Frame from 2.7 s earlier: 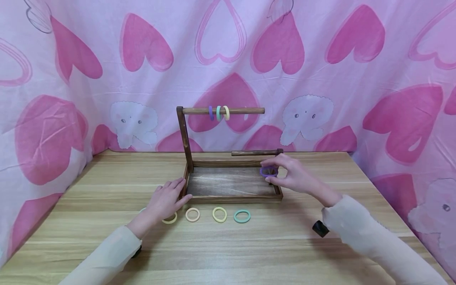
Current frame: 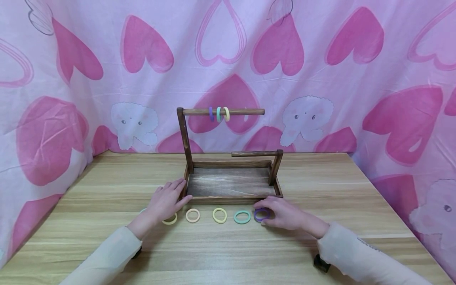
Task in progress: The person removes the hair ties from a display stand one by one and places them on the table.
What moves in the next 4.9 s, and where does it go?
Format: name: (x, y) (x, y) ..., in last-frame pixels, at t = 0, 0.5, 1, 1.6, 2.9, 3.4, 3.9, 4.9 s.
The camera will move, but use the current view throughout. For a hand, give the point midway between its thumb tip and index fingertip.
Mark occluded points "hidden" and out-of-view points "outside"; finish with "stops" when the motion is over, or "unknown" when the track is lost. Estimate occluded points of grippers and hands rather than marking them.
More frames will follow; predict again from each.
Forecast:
right hand: (258, 217) (259, 217) (259, 211) (264, 186) (273, 139) (274, 122) (270, 107) (233, 110)

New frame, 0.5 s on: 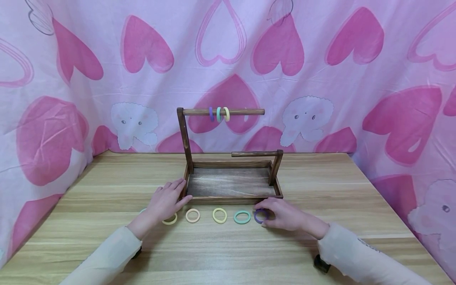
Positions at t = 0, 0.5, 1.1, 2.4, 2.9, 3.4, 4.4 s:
right hand: (259, 218) (259, 211) (264, 186) (273, 139) (274, 123) (270, 107) (233, 110)

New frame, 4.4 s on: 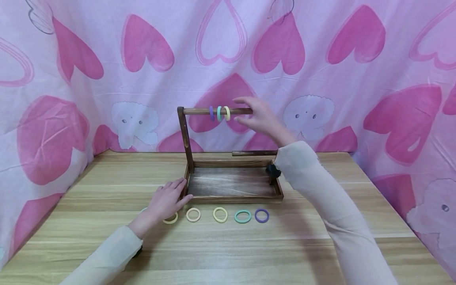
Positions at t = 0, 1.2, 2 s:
right hand: (234, 109) (224, 111) unknown

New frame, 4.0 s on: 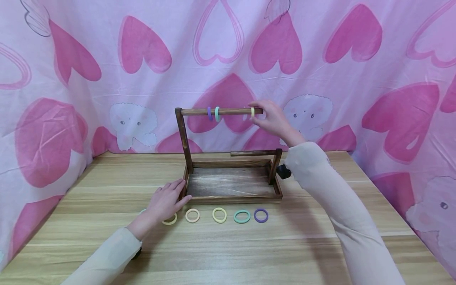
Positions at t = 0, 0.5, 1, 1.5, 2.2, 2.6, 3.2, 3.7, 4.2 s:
pale yellow hair tie: (252, 113) (256, 113) (261, 113) (266, 113) (271, 118) (272, 121) (274, 126) (275, 130) (277, 133)
right hand: (249, 111) (254, 111) (258, 111) (263, 111) (270, 116) (270, 119) (270, 123) (273, 128) (273, 133)

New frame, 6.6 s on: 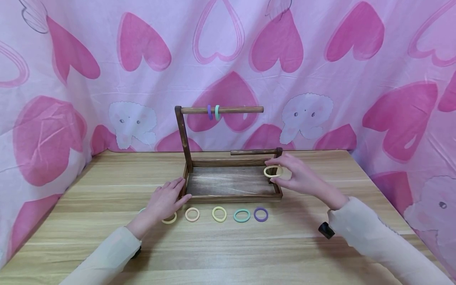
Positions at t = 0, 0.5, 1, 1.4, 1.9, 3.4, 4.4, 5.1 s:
pale yellow hair tie: (273, 171) (273, 183) (275, 192) (275, 200) (278, 207) (280, 212) stops
right hand: (271, 173) (272, 185) (273, 194) (273, 202) (276, 208) (278, 213) (284, 194) (291, 176)

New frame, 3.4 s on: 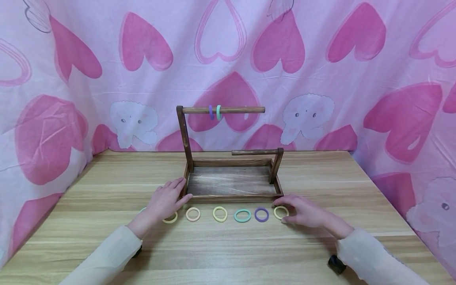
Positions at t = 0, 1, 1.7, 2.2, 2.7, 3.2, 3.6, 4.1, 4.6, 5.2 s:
right hand: (279, 214) (285, 195) (292, 176) (296, 165) (296, 149) (290, 136) (286, 123) (277, 110) (264, 105) (244, 110)

